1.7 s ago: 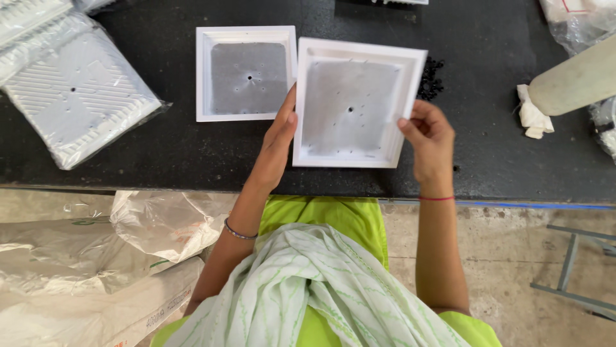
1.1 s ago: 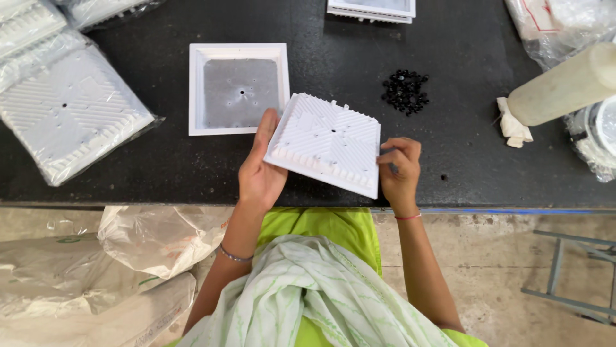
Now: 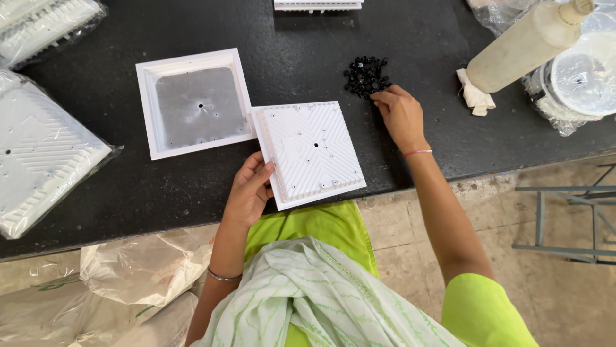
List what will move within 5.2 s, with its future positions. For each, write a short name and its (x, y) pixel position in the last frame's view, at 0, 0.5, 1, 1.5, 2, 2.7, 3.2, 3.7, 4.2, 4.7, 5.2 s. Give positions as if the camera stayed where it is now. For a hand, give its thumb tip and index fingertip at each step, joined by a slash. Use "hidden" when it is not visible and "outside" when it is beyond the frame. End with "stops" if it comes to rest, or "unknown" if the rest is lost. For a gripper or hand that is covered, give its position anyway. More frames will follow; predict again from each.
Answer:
white square plastic housing: (310, 151) (301, 148) (288, 147) (275, 147) (275, 150) (278, 155) (275, 143) (302, 165) (308, 61) outside outside
small black grommet: hidden (373, 103) (333, 113) (285, 143) (289, 145) hidden hidden (314, 174) (298, 53) outside outside
left hand: (269, 166)/(272, 156) (260, 163)/(264, 153) (257, 163)/(260, 152) (251, 163)/(255, 152) (251, 165)/(255, 154) (251, 169)/(255, 157) (251, 160)/(254, 149) (274, 187)/(277, 168) (220, 166)/(202, 148) (201, 154)/(186, 141) (207, 145)/(200, 136)
right hand: (378, 101)/(374, 97) (377, 108)/(378, 99) (341, 116)/(340, 107) (297, 146)/(291, 137) (300, 141)/(293, 124) (300, 154)/(270, 102) (298, 144)/(270, 87) (328, 124)/(311, 105) (355, 69)/(351, 48) outside outside

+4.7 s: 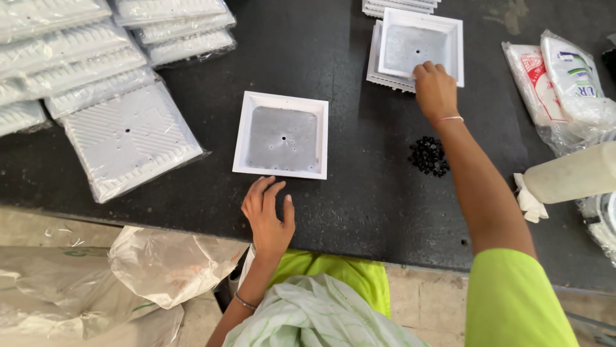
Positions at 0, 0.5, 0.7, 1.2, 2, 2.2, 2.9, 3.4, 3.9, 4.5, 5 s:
white square plastic housing: (421, 47) (415, 42) (414, 43) (416, 52) (406, 79) stops
white square plastic housing: (282, 136) (282, 136) (282, 136) (282, 136) (287, 140) (291, 138) (317, 184) (316, 193) (318, 192) (318, 190) (325, 188)
small black grommet: (418, 53) (414, 46) (413, 46) (413, 56) (406, 69) stops
small black grommet: hidden hidden hidden hidden hidden hidden hidden hidden (456, 160) (425, 187) (411, 178)
left hand: (288, 198)/(282, 184) (295, 191)/(294, 181) (298, 190)/(296, 182) (300, 198)/(298, 188) (273, 213)/(260, 199) (271, 218)/(254, 203) (277, 201)/(281, 194) (282, 206)/(284, 191) (286, 203)/(286, 189) stops
right hand: (417, 75)/(415, 72) (411, 65)/(408, 62) (410, 65)/(408, 62) (396, 79)/(401, 63) (294, 185)/(287, 175) (305, 177)/(298, 169) (369, 193)/(364, 186) (456, 160)/(456, 151) (455, 160)/(460, 155) (428, 191)/(431, 183) (410, 181)/(413, 174)

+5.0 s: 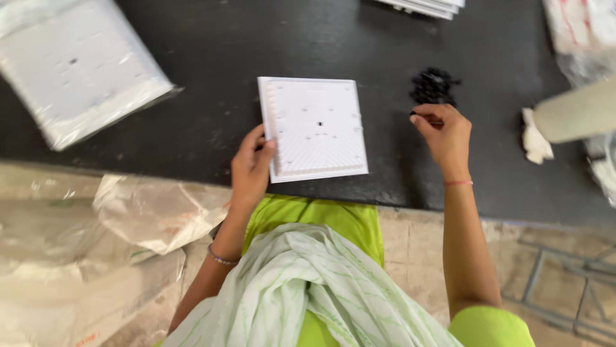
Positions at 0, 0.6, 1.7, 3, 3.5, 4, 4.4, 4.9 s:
white square plastic housing: (314, 129) (309, 125) (299, 125) (344, 117) outside outside outside outside
small black grommet: (412, 114) (316, 121) hidden (342, 137) outside outside outside outside
left hand: (272, 143)/(268, 126) (271, 141)/(266, 123) (262, 142)/(257, 123) (279, 168)/(253, 123) (255, 138)/(243, 121) (260, 129)/(252, 114) (261, 131)/(254, 118) (269, 142)/(263, 129)
right hand: (411, 117)/(415, 109) (319, 125)/(315, 115) (311, 126)/(286, 71) (383, 105)/(376, 88) outside outside outside outside

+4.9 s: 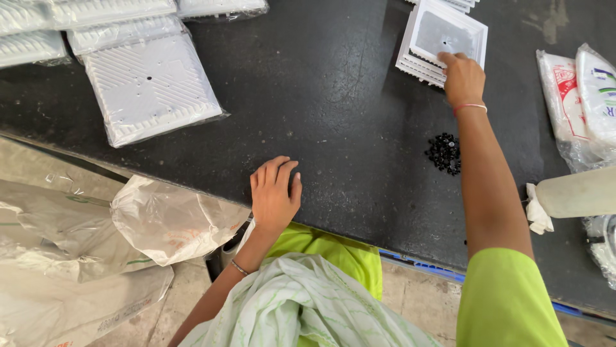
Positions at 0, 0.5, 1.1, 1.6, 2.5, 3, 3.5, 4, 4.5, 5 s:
white square plastic housing: (449, 38) (447, 37) (434, 56) stops
small black grommet: (445, 42) (443, 42) (437, 52) (432, 61) stops
pair of white square housings: (152, 85) (152, 85) (152, 85) (157, 82) (322, 165) (346, 135) (346, 140) (362, 151) (350, 169) (337, 157)
clear plastic wrapper: (152, 85) (152, 85) (152, 85) (157, 82) (322, 163) (346, 135) (346, 140) (362, 151) (350, 169) (337, 157)
left hand: (296, 176)/(294, 163) (296, 174)/(294, 163) (296, 173)/(290, 156) (148, 87)/(101, 81) (283, 142)/(281, 138) (310, 146)/(304, 116) (317, 149)/(318, 126) (351, 145)/(375, 140) (353, 155)/(363, 146) (336, 155)/(334, 139)
right hand: (444, 59)/(435, 48) (447, 56)/(434, 45) (419, 57)/(471, 19) (369, 176)/(395, 143) (369, 184)/(363, 173) (368, 172)/(380, 149) (375, 166)/(388, 142) (398, 186)/(424, 146) (372, 180)/(373, 152) (349, 161)/(347, 145)

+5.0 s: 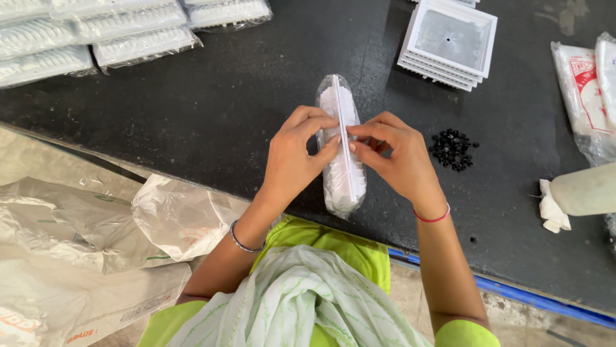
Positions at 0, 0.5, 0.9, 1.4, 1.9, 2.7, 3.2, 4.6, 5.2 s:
pair of white square housings: (341, 145) (333, 141) (347, 140) (347, 153) (341, 161) (359, 167) (359, 158) (351, 170) (365, 161)
clear plastic wrapper: (341, 145) (335, 143) (357, 141) (358, 156) (365, 149) (374, 157) (371, 147) (371, 170) (296, 148)
left hand: (338, 140)/(336, 123) (318, 135)/(318, 112) (328, 141)/(342, 127) (351, 147)/(344, 136) (337, 106)/(343, 94) (378, 62)/(373, 59) (377, 59)/(376, 44) (306, 141)/(304, 152) (270, 142)/(234, 111)
right hand: (352, 146)/(349, 130) (366, 132)/(367, 132) (401, 140)/(398, 135) (375, 131)/(380, 120) (402, 104)/(410, 106) (387, 165)/(383, 138) (375, 141)/(399, 131) (385, 174)/(381, 167) (397, 166)/(391, 162)

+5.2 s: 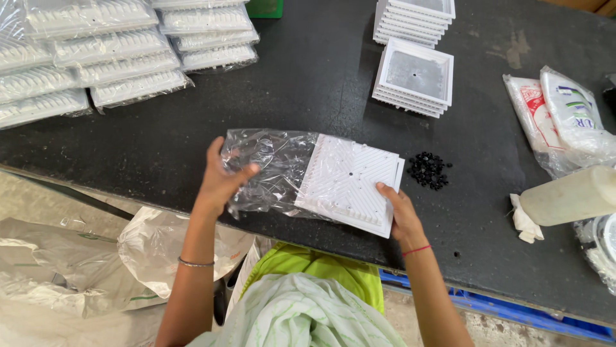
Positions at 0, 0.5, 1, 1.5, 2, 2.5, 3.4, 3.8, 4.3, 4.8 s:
pair of white square housings: (349, 184) (337, 187) (346, 177) (346, 177) (344, 178) (337, 178) stops
clear plastic wrapper: (281, 173) (269, 175) (245, 161) (221, 164) (130, 227) hidden hidden hidden hidden hidden
left hand: (255, 168)/(220, 140) (267, 171)/(265, 163) (220, 172)/(230, 147) (212, 186)/(207, 160) (128, 239)/(116, 230) (215, 243)/(212, 240) (191, 231)/(166, 222) (200, 228)/(200, 237) (181, 220)/(188, 232) (144, 189)/(148, 184)
right hand: (381, 187)/(375, 184) (365, 187)/(364, 181) (378, 175)/(375, 172) (379, 177)/(378, 178) (382, 179)/(378, 185) (396, 196)/(395, 192) (400, 203)/(398, 196) (407, 211)/(403, 205) (394, 215)/(392, 208) (395, 203)/(394, 194)

